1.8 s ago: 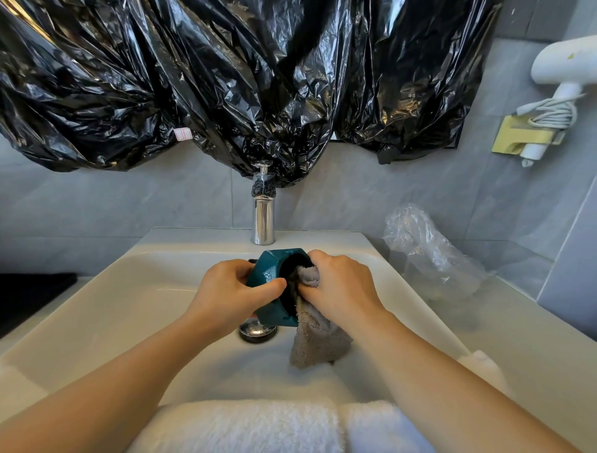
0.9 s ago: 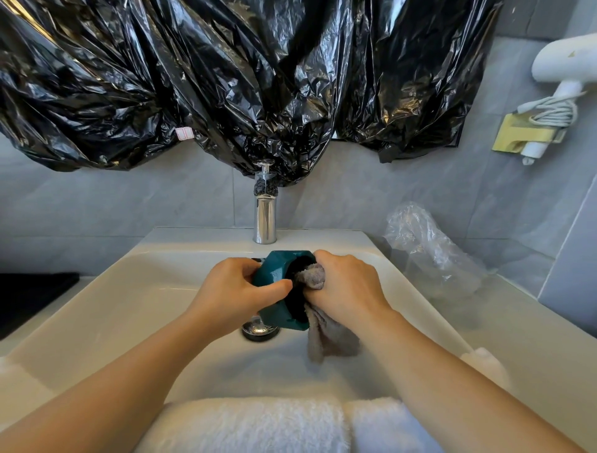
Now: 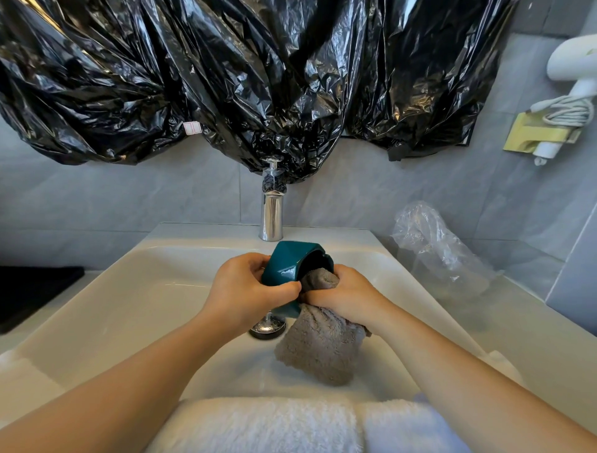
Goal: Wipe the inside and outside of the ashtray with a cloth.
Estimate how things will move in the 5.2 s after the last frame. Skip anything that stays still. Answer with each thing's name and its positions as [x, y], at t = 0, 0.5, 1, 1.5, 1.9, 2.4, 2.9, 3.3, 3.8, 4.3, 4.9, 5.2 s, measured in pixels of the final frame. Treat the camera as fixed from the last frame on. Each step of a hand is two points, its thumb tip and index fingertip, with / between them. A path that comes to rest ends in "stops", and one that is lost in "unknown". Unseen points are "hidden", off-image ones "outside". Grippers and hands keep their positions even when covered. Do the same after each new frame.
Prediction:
teal faceted ashtray: [295, 274] [293, 286] [292, 269] [291, 282] [297, 275] [295, 277] [288, 276] [292, 291] [294, 294] [294, 277] [290, 298] [297, 283]
gray-brown cloth: [321, 333] [332, 329] [317, 333] [332, 326] [329, 327] [326, 337] [319, 336] [331, 330] [337, 334] [323, 327] [333, 335] [328, 329]
left hand: [299, 287]/[288, 267] [294, 282]/[287, 271] [295, 275]/[284, 261] [290, 275]/[283, 268] [302, 274]/[287, 264] [300, 284]/[289, 273] [289, 272]/[279, 267] [295, 276]/[287, 282] [296, 281]/[288, 283] [301, 280]/[285, 266] [298, 280]/[292, 269] [300, 284]/[286, 271]
right hand: [297, 296]/[309, 280] [315, 291]/[318, 296] [296, 290]/[303, 287] [311, 286]/[316, 282] [313, 288]/[312, 295] [301, 298]/[308, 288] [291, 302]/[293, 315] [306, 284]/[315, 286] [305, 292]/[323, 288] [312, 288]/[317, 291] [307, 297]/[318, 294] [314, 294]/[320, 299]

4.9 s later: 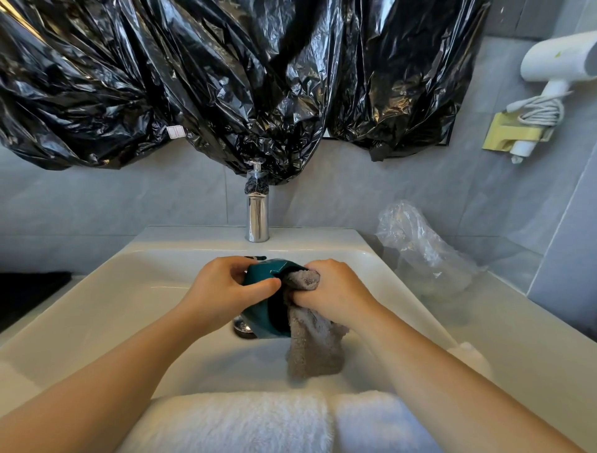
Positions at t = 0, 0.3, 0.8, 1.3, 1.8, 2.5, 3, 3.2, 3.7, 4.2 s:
teal faceted ashtray: [271, 296] [279, 281] [269, 294] [253, 289] [252, 291] [244, 286] [251, 291] [250, 290] [251, 285] [254, 291]
gray-brown cloth: [314, 332] [310, 326] [311, 319] [293, 294] [293, 297] [268, 272] [270, 272] [268, 271] [266, 278] [264, 282]
left hand: [279, 279]/[273, 268] [281, 282]/[269, 270] [271, 262]/[263, 279] [253, 250]/[238, 282] [251, 253]/[237, 284] [241, 242]/[233, 273] [245, 249]/[243, 277] [243, 248]/[246, 273] [243, 245]/[246, 270] [249, 249]/[241, 282]
right hand: [289, 295]/[300, 292] [297, 292]/[303, 297] [287, 275]/[302, 261] [291, 267]/[314, 243] [287, 263]/[295, 247] [260, 314]/[259, 257] [253, 320]/[244, 267] [255, 319]/[240, 271] [250, 318]/[249, 274] [247, 324]/[254, 281]

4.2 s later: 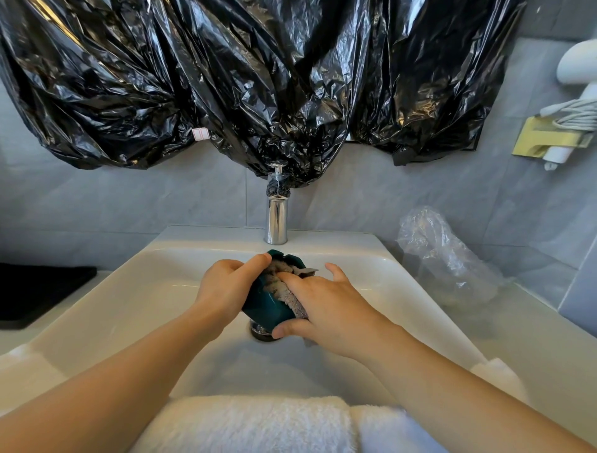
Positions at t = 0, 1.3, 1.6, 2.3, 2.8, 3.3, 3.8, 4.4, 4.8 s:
teal faceted ashtray: [273, 294] [272, 276] [288, 272] [313, 296] [272, 296] [274, 294] [283, 308] [288, 305] [289, 301]
gray-brown cloth: [285, 286] [348, 337] [348, 337] [348, 337] [339, 336] [338, 304] [323, 320] [328, 325] [327, 318]
left hand: [269, 251]/[261, 284] [253, 247]/[251, 268] [269, 253]/[272, 270] [305, 305]/[306, 300] [285, 275]/[283, 281] [283, 269]/[284, 279] [291, 289]/[295, 295] [294, 287]/[299, 296] [296, 286]/[301, 293]
right hand: [267, 327]/[273, 283] [320, 285]/[328, 265] [297, 278]/[303, 267] [331, 273]/[332, 290] [321, 315]/[345, 321] [351, 257]/[348, 267] [307, 268]/[302, 265] [318, 266]/[308, 258] [324, 258]/[312, 256]

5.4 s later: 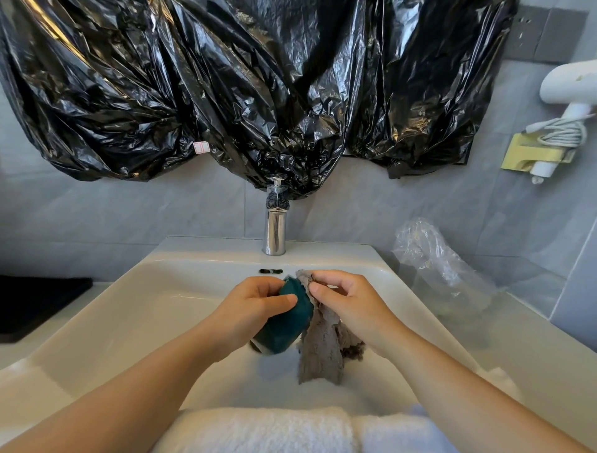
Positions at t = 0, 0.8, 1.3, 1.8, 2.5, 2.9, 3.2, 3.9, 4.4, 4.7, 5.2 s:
teal faceted ashtray: [283, 316] [291, 322] [283, 316] [294, 316] [300, 313] [284, 317] [281, 318] [294, 322] [289, 344] [284, 321] [289, 314]
gray-brown cloth: [324, 336] [330, 335] [322, 337] [325, 338] [333, 336] [325, 339] [319, 343] [328, 344] [330, 353] [325, 346] [328, 340]
left hand: [295, 296]/[302, 299] [303, 309]/[306, 308] [291, 300]/[299, 305] [295, 307]/[305, 308] [300, 303]/[308, 304] [288, 299]/[297, 305] [284, 296]/[292, 305] [293, 305]/[306, 312] [304, 309]/[306, 319] [290, 294]/[298, 307] [287, 295]/[299, 301]
right hand: [310, 280]/[301, 270] [313, 278]/[302, 272] [311, 279]/[300, 273] [314, 274]/[299, 269] [318, 271]/[301, 269] [311, 282]/[298, 267] [303, 288]/[290, 263] [312, 279]/[293, 270] [308, 289]/[291, 286] [313, 285]/[298, 277] [318, 278]/[302, 271]

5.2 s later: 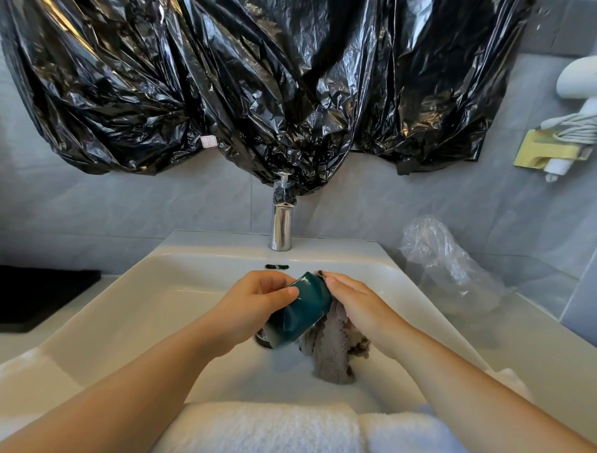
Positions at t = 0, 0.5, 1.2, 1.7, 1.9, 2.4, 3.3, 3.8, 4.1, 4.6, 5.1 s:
teal faceted ashtray: [296, 309] [287, 319] [298, 320] [299, 313] [298, 313] [293, 310] [294, 316] [298, 317] [287, 327] [279, 306] [291, 307]
left hand: [293, 290]/[306, 297] [296, 295]/[305, 302] [300, 307]/[311, 315] [301, 298]/[313, 304] [302, 300]/[311, 301] [294, 292]/[306, 297] [294, 297]/[306, 303] [301, 294]/[310, 306] [304, 295]/[306, 309] [282, 269]/[291, 286] [289, 272]/[300, 291]
right hand: [325, 274]/[309, 267] [316, 281]/[299, 267] [318, 276]/[307, 271] [320, 271]/[310, 260] [322, 272]/[309, 260] [315, 274]/[322, 262] [311, 281]/[300, 262] [325, 277]/[308, 284] [315, 283]/[299, 283] [310, 278]/[299, 258] [324, 277]/[302, 279]

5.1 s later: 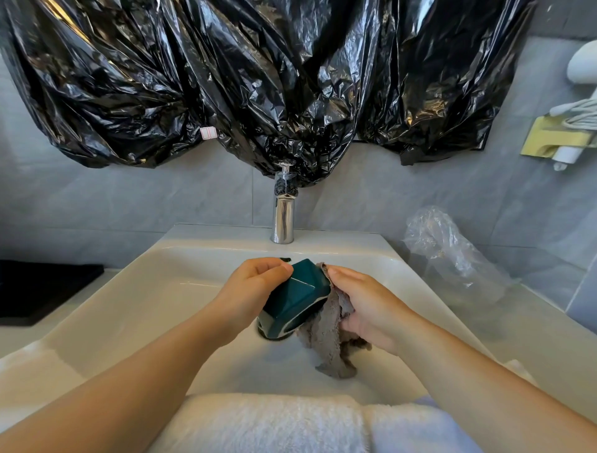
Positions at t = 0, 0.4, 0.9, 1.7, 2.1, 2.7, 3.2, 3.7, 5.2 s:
teal faceted ashtray: [293, 299] [297, 306] [296, 313] [279, 286] [275, 290] [279, 295] [288, 285] [277, 270] [268, 252]
gray-brown cloth: [332, 327] [333, 330] [335, 332] [328, 320] [329, 313] [316, 324] [326, 323] [333, 308] [309, 324]
left hand: [291, 264]/[302, 283] [300, 294]/[309, 296] [306, 301]/[312, 305] [275, 260]/[284, 269] [271, 261]/[271, 265] [276, 266]/[289, 270] [271, 254]/[291, 257] [258, 248]/[273, 244] [247, 238]/[264, 231]
right hand: [326, 269]/[304, 271] [323, 270]/[315, 254] [309, 275]/[306, 268] [318, 269]/[309, 255] [328, 263]/[324, 241] [317, 266]/[301, 243] [331, 267]/[321, 249] [338, 254]/[343, 244] [293, 285]/[295, 276]

